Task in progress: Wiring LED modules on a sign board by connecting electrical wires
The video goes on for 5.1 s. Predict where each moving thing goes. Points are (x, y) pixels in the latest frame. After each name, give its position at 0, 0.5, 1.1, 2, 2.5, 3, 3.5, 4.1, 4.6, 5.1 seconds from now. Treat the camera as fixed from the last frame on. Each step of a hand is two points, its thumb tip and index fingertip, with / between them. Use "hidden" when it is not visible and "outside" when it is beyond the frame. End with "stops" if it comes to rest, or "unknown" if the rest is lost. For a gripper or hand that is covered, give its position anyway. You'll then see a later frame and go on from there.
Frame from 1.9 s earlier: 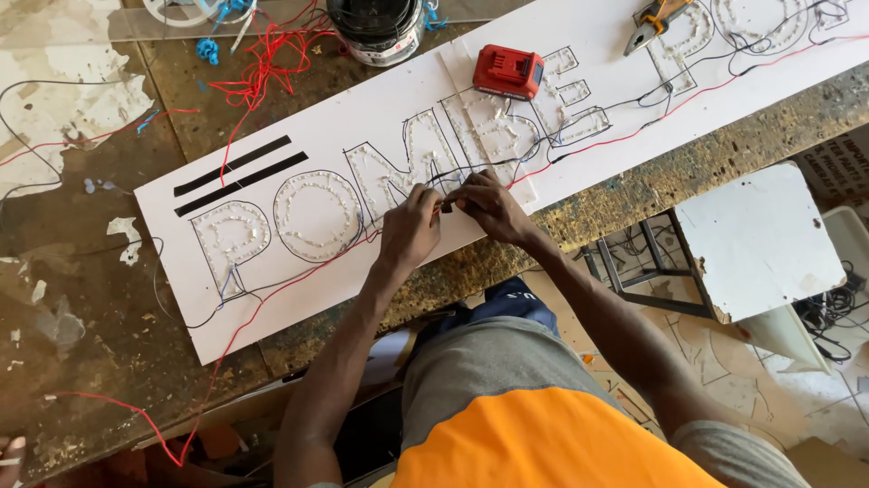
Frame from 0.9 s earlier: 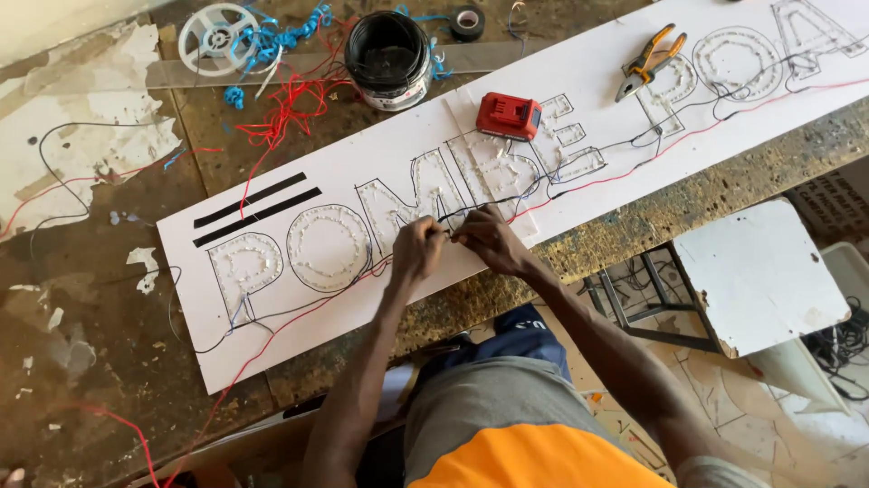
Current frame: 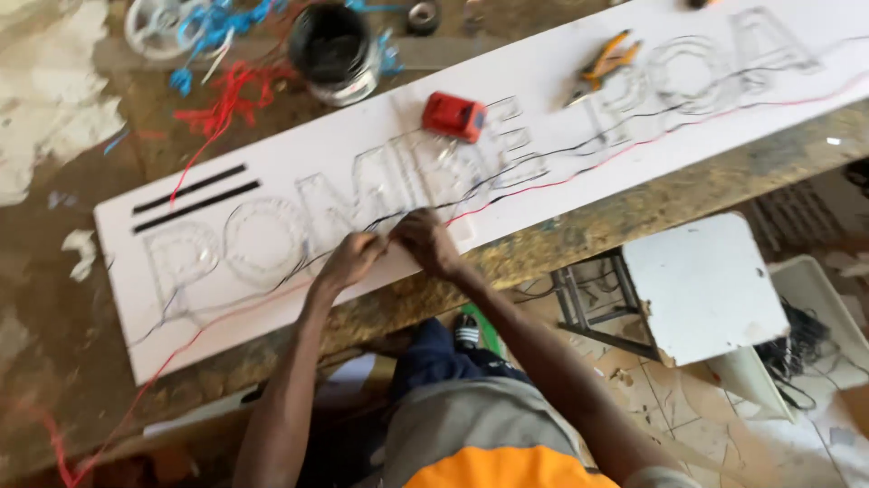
long red wire: (388, 237) (384, 238) (379, 237) (381, 239) (341, 254) stops
short piece of black electrical tape: (231, 194) (231, 194) (231, 194) (231, 194) (231, 194) (246, 187) (249, 188) (252, 189) (255, 177) (244, 183)
left hand: (383, 242)/(380, 256) (385, 244)/(386, 244) (374, 250)/(371, 228) (371, 242)/(373, 247) (292, 237)/(299, 231) (242, 190)/(236, 177) (244, 189)/(241, 179) (245, 188)/(247, 183) (250, 183)/(253, 180) (237, 180)/(231, 160)
right hand: (391, 236)/(389, 240) (389, 238)/(391, 236) (384, 232)/(385, 231) (381, 234)/(384, 236) (325, 251)/(308, 249) (258, 186)/(249, 176) (252, 183)/(252, 183) (258, 185)/(252, 186) (255, 174)/(256, 169) (255, 175)/(256, 171)

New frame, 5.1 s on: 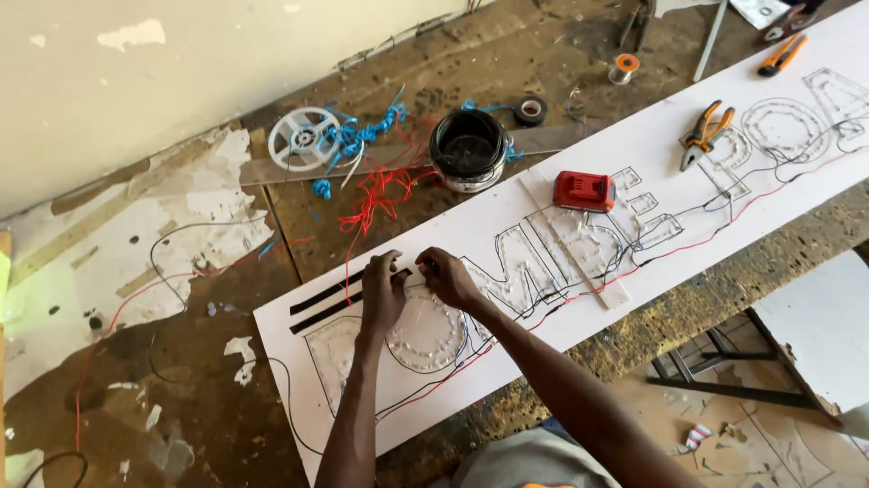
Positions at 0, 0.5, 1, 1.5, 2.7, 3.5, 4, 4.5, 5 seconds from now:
long red wire: (516, 335) (516, 335) (516, 335) (516, 335) (516, 335) (510, 349) (506, 348) (504, 351) (495, 352)
short piece of black electrical tape: (401, 275) (402, 271) (371, 275) (439, 252) (576, 295) (557, 345) (531, 359) (525, 360) (501, 355)
left hand: (403, 274)/(400, 256) (398, 278)/(401, 271) (372, 276)/(376, 275) (438, 252)/(431, 254) (519, 329)/(513, 314) (506, 359)/(503, 358) (502, 358)/(502, 357) (498, 360)/(501, 357) (491, 359)/(488, 355)
right hand: (419, 266)/(417, 263) (420, 266)/(416, 263) (418, 267)/(416, 263) (453, 237)/(427, 245) (586, 298)/(578, 299) (562, 349)/(552, 348) (544, 365)/(533, 366) (538, 364)/(527, 362) (509, 360)/(499, 358)

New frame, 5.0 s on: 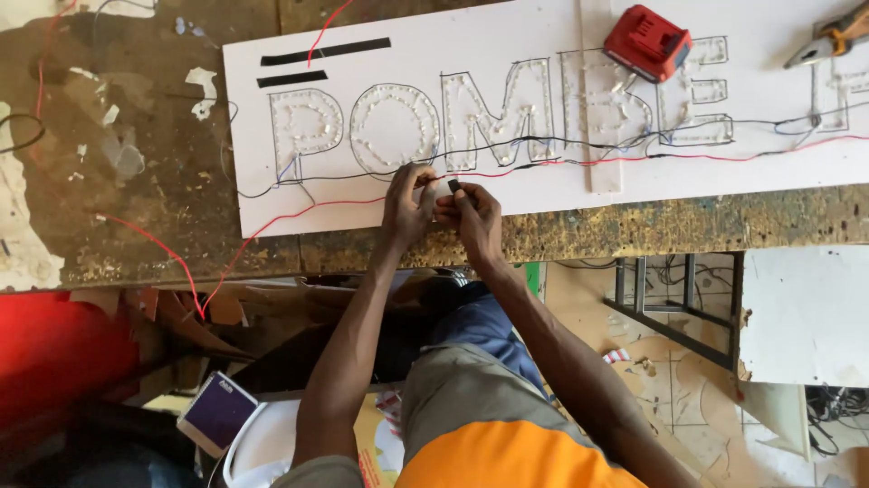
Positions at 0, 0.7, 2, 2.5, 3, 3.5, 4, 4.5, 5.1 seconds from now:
long red wire: (445, 176) (445, 178) (462, 174) (456, 176) (455, 171) (455, 166) (452, 161) (467, 173) (461, 172)
short piece of black electrical tape: (455, 187) (445, 177) (448, 184) (451, 160) (448, 163) (445, 162) (437, 187) (468, 160) (453, 174)
left hand: (436, 179)/(436, 174) (434, 180)/(436, 157) (440, 175)/(449, 173) (435, 177)/(440, 178) (432, 180)/(448, 170) (435, 163)/(448, 166) (442, 165)/(446, 170) (447, 172)/(457, 159) (449, 175)/(456, 182)
right hand: (456, 190)/(450, 187) (448, 183)/(443, 178) (440, 198)/(436, 204) (455, 140)/(447, 143) (463, 127)/(448, 154) (457, 188)/(447, 129) (440, 168)/(431, 163) (475, 146)/(472, 147) (470, 177)/(462, 119)

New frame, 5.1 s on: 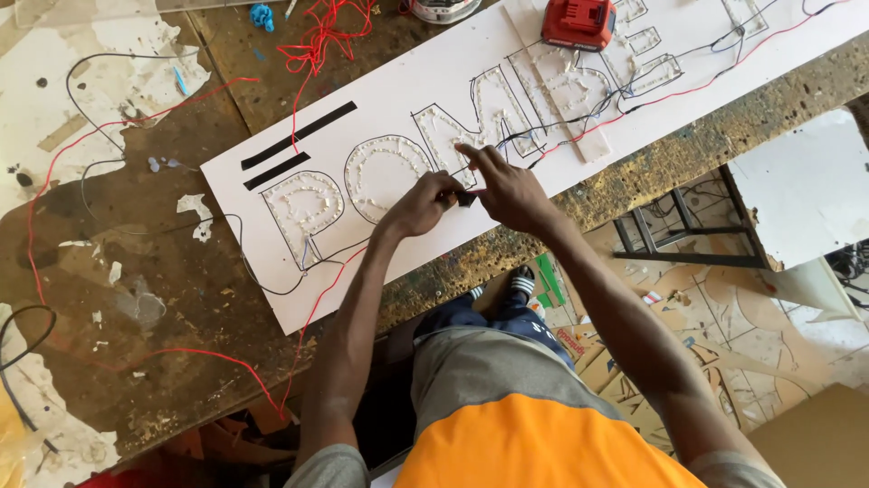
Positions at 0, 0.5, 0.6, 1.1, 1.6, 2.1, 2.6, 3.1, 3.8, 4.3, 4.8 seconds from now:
short piece of black electrical tape: (466, 198) (467, 180) (463, 160) (459, 176) (467, 210) (468, 181) (471, 205) (456, 189) (473, 185) (467, 198) (466, 189)
right hand: (482, 194)/(459, 147) (466, 172)/(463, 168) (464, 168)/(465, 168) (472, 188)/(467, 138) (459, 198)/(456, 199) (469, 179)/(469, 180) (488, 181)/(488, 158) (460, 199)/(452, 195) (470, 182)/(474, 173) (479, 196)/(474, 169) (469, 183)/(467, 185)

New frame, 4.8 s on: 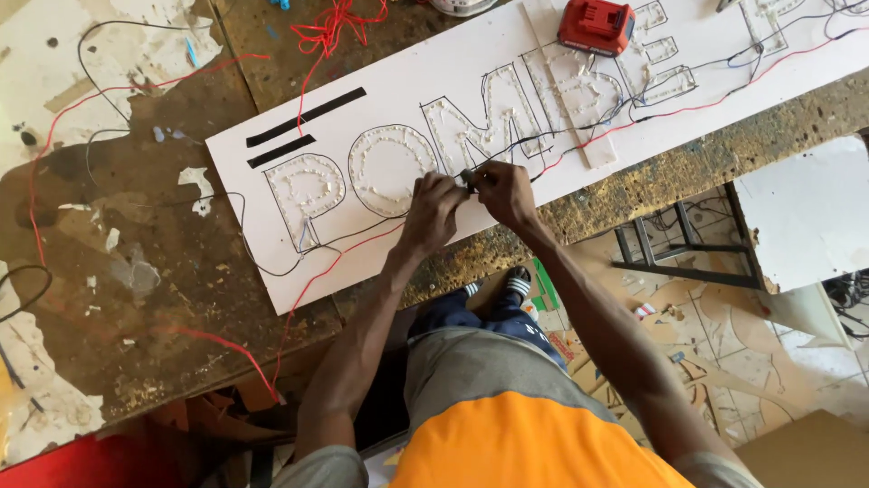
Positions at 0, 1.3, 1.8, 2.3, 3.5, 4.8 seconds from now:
short piece of black electrical tape: (468, 184) (469, 177) (476, 195) (478, 202) (462, 191) (460, 186)
left hand: (461, 199)/(468, 199) (465, 190)/(467, 192) (479, 200)/(476, 196) (469, 190)/(478, 185) (451, 216)/(466, 184) (463, 183)/(464, 199)
right hand: (471, 179)/(470, 181) (472, 169)/(464, 172) (480, 177)/(479, 165) (486, 194)/(484, 201) (470, 194)/(475, 197) (467, 196)/(462, 190)

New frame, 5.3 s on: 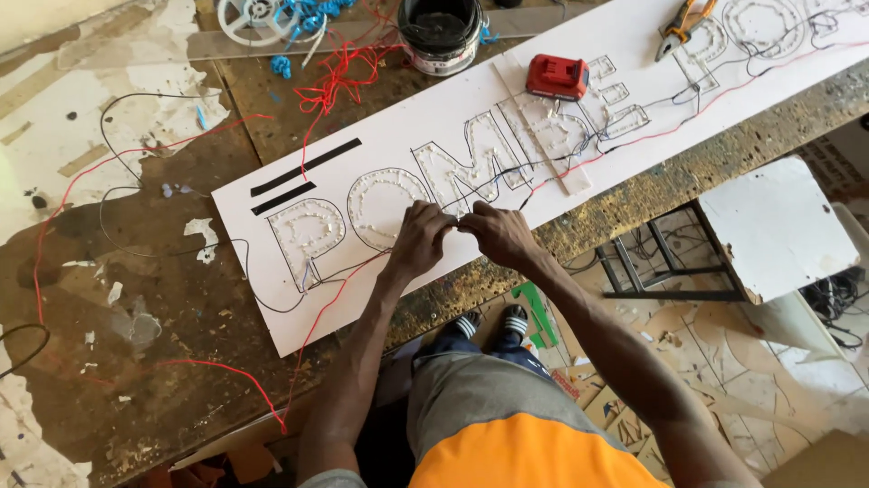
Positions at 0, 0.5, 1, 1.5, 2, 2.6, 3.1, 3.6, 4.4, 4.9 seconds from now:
long red wire: (455, 225) (453, 220) (462, 227) (468, 225) (461, 226) (468, 225) (462, 227) (416, 236) stops
short piece of black electrical tape: (455, 224) (452, 221) (461, 225) (467, 222) (462, 225) (467, 225) (456, 228) (438, 226) (409, 223) (409, 223)
left hand: (451, 227)/(457, 225) (450, 227)/(451, 231) (453, 232)/(457, 229) (462, 230)/(464, 228) (458, 231)/(460, 226) (467, 228)/(465, 230) (462, 229)/(465, 230) (324, 219)/(325, 211) (259, 218)/(248, 204) (269, 218)/(271, 210)
right hand: (460, 227)/(462, 226) (463, 221)/(459, 217) (467, 221)/(462, 224) (471, 213)/(468, 202) (469, 227)/(465, 227) (475, 232)/(471, 230) (464, 227)/(464, 229) (411, 216)/(398, 214) (320, 229)/(312, 230) (321, 229)/(314, 228)

